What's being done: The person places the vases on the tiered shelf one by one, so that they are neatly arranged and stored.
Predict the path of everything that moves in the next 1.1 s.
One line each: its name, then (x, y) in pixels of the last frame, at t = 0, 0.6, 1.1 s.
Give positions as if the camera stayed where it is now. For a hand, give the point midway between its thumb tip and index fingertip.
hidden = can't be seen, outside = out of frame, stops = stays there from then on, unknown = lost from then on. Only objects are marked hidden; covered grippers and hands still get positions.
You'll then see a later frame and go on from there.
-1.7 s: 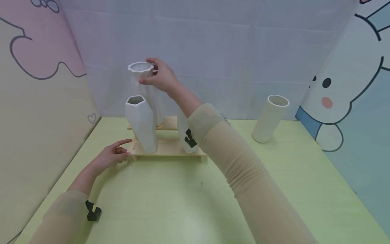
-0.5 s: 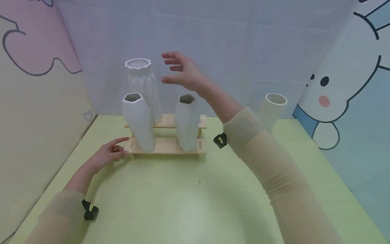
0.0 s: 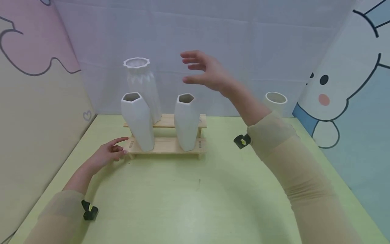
right hand: (180, 68) (207, 71) (227, 74)

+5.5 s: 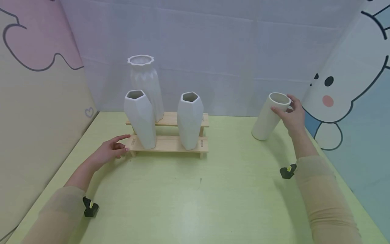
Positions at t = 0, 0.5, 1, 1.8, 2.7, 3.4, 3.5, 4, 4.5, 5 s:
white cylindrical vase: (271, 117) (269, 117) (266, 113) (258, 101) (241, 94) (224, 87) (222, 86) (211, 87) (201, 89) (193, 88)
right hand: (280, 99) (279, 98) (276, 92) (267, 80) (249, 71) (231, 63) (228, 63) (215, 64) (203, 70) (194, 70)

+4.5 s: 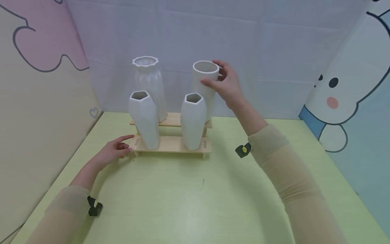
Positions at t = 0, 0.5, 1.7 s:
white cylindrical vase: (205, 90) (196, 89) (192, 88)
right hand: (206, 71) (197, 71) (196, 70)

